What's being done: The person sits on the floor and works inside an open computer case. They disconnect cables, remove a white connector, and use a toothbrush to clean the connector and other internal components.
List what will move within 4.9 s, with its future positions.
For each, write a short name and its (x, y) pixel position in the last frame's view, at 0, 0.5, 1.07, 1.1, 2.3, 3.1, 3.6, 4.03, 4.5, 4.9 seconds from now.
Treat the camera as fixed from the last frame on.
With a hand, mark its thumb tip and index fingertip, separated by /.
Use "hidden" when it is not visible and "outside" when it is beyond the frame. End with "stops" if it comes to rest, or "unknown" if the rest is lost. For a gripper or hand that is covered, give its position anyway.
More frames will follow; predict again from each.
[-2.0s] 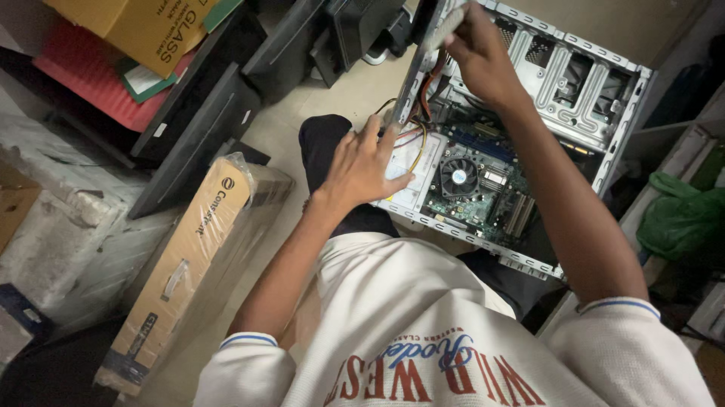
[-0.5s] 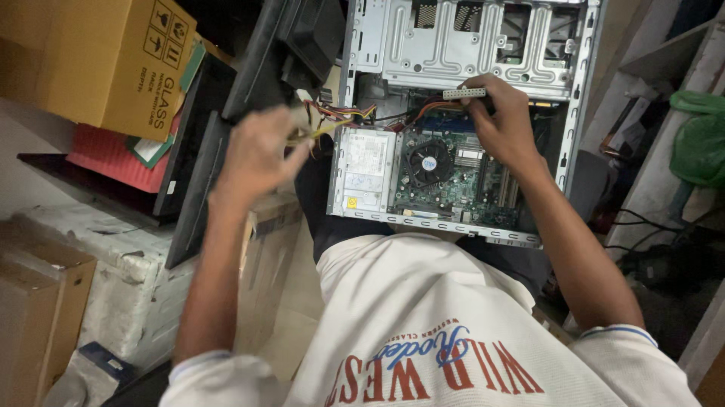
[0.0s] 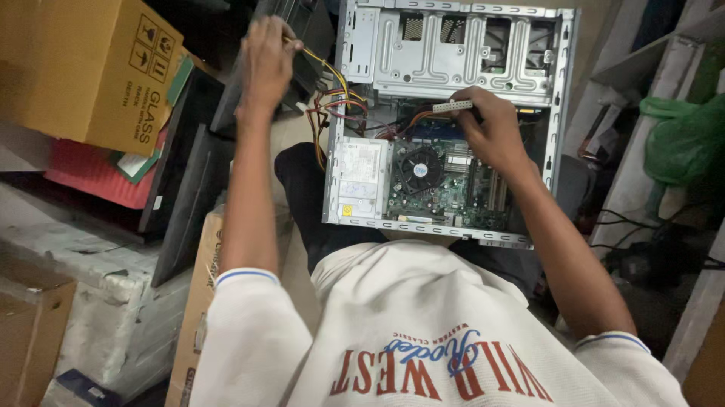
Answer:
wide white 24-pin connector with multicolored wires: (452, 106) (453, 104) (454, 101) (453, 100) (369, 108) (392, 196) (397, 216) stops
red, yellow and black drive power cable bundle: (328, 107) (328, 107) (320, 93) (319, 91) (323, 103) (323, 103) (323, 103) (337, 85) (329, 86) (337, 79)
yellow and black power cable with small plug: (323, 63) (344, 95) (416, 70) (416, 70) (416, 70) (416, 70) (347, 32) hidden hidden hidden
left hand: (300, 41)/(288, 38) (300, 75)/(296, 72) (304, 82)/(307, 74) (302, 76)/(304, 69) (534, 255)/(552, 246) (396, 108)/(389, 105) outside (314, 94)/(321, 99) (308, 77)/(303, 93) (399, 81)/(406, 73)
right hand: (459, 110)/(456, 99) (461, 109)/(458, 98) (461, 106)/(460, 96) (460, 106)/(460, 96) (386, 106)/(382, 100) (413, 197)/(398, 182) (415, 223)/(402, 204) stops

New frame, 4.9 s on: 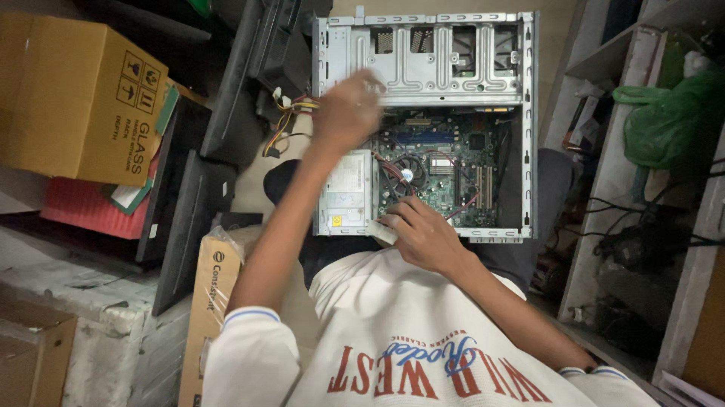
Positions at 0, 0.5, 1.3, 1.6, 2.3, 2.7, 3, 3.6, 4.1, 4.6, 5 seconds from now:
wide white 24-pin connector with multicolored wires: (383, 233) (385, 234) (385, 230) (386, 233) (391, 223) (402, 220) (385, 199) (363, 130) (261, 133) (277, 181) (302, 184)
red SATA data cable: (462, 207) (465, 179) (397, 171) (397, 171) (403, 192) hidden hidden hidden hidden hidden hidden
left hand: (370, 101)/(375, 92) (466, 152)/(470, 150) (249, 133)/(253, 149) (271, 149)/(268, 164) (338, 164)/(344, 153) (387, 217)/(403, 198) (397, 208)/(404, 188) (370, 137)/(363, 124) (283, 131)/(286, 131) (302, 171)/(290, 161) (305, 187)/(301, 168)
right hand: (401, 235)/(383, 218) (404, 235)/(392, 220) (404, 234)/(387, 218) (404, 234)/(387, 217) (407, 224)/(389, 211) (428, 230)/(408, 214) (433, 194)/(425, 175) (416, 181)/(419, 155) (417, 177)/(419, 154) (425, 137)/(423, 133) (429, 143)/(428, 135)

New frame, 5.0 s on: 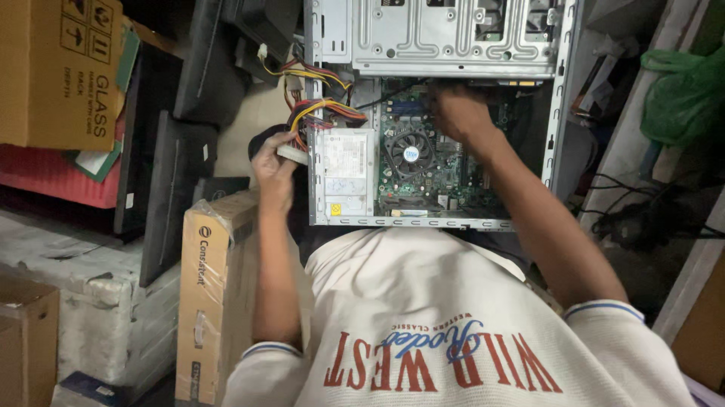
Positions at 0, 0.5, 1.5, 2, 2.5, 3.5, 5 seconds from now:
open desktop computer case: (436, 103) (436, 103) (440, 103) (444, 102) (434, 87) (415, 71) (409, 86)
wide white 24-pin connector with multicolored wires: (292, 154) (262, 117) (284, 161) stops
thin black cable with green connector: hidden (513, 141) (479, 153) (488, 144) (495, 142) (485, 150) (547, 113)
left hand: (296, 157)/(291, 136) (270, 111)/(266, 107) (392, 141)/(406, 124) (385, 114)/(377, 110) (387, 139)/(383, 124) (382, 139)/(379, 123) (375, 138)/(372, 122)
right hand: (435, 109)/(434, 100) (515, 152)/(518, 149) (494, 158)/(497, 154) (500, 154)/(500, 145) (506, 146)/(502, 139) (495, 153)/(489, 139) (530, 126)/(532, 139)

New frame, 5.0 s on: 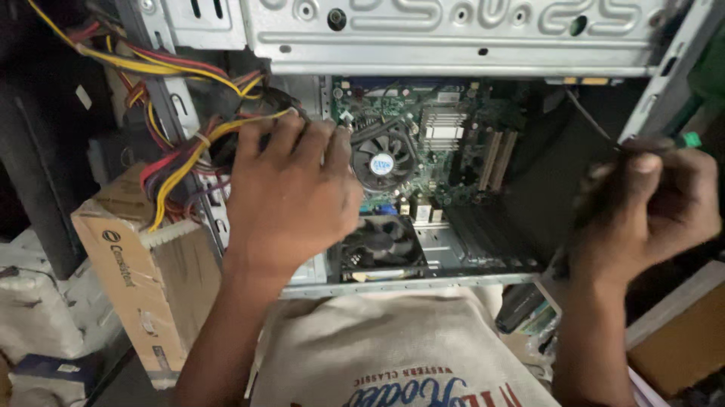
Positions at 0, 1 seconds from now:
open desktop computer case: (419, 102) (389, 86)
left hand: (345, 171)/(338, 134) (347, 154)/(337, 117)
right hand: (642, 164)/(629, 171) (650, 231)/(629, 226)

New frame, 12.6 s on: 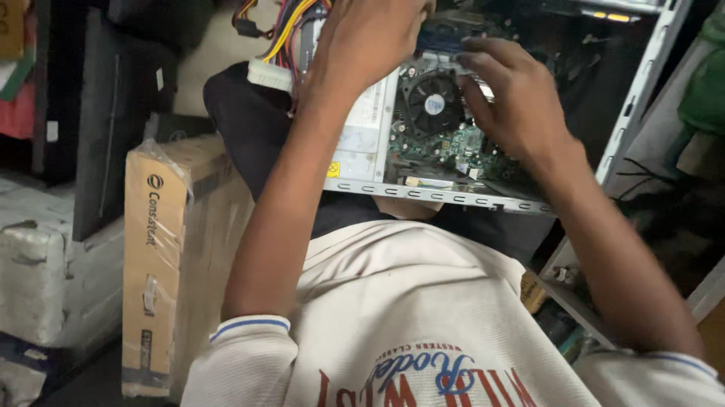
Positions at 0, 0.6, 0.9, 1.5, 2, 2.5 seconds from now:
wide white 24-pin connector with multicolored wires: (271, 76) (271, 76) (256, 49) (234, 21) outside outside
left hand: (420, 11)/(422, 4) (430, 20)/(441, 2) (302, 12)/outside (260, 25)/(237, 23) outside outside
right hand: (467, 83)/(463, 62) (493, 115)/(489, 59) (495, 109)/(491, 65) (487, 106)/(490, 72) (420, 70)/(419, 14) (356, 82)/(347, 64)

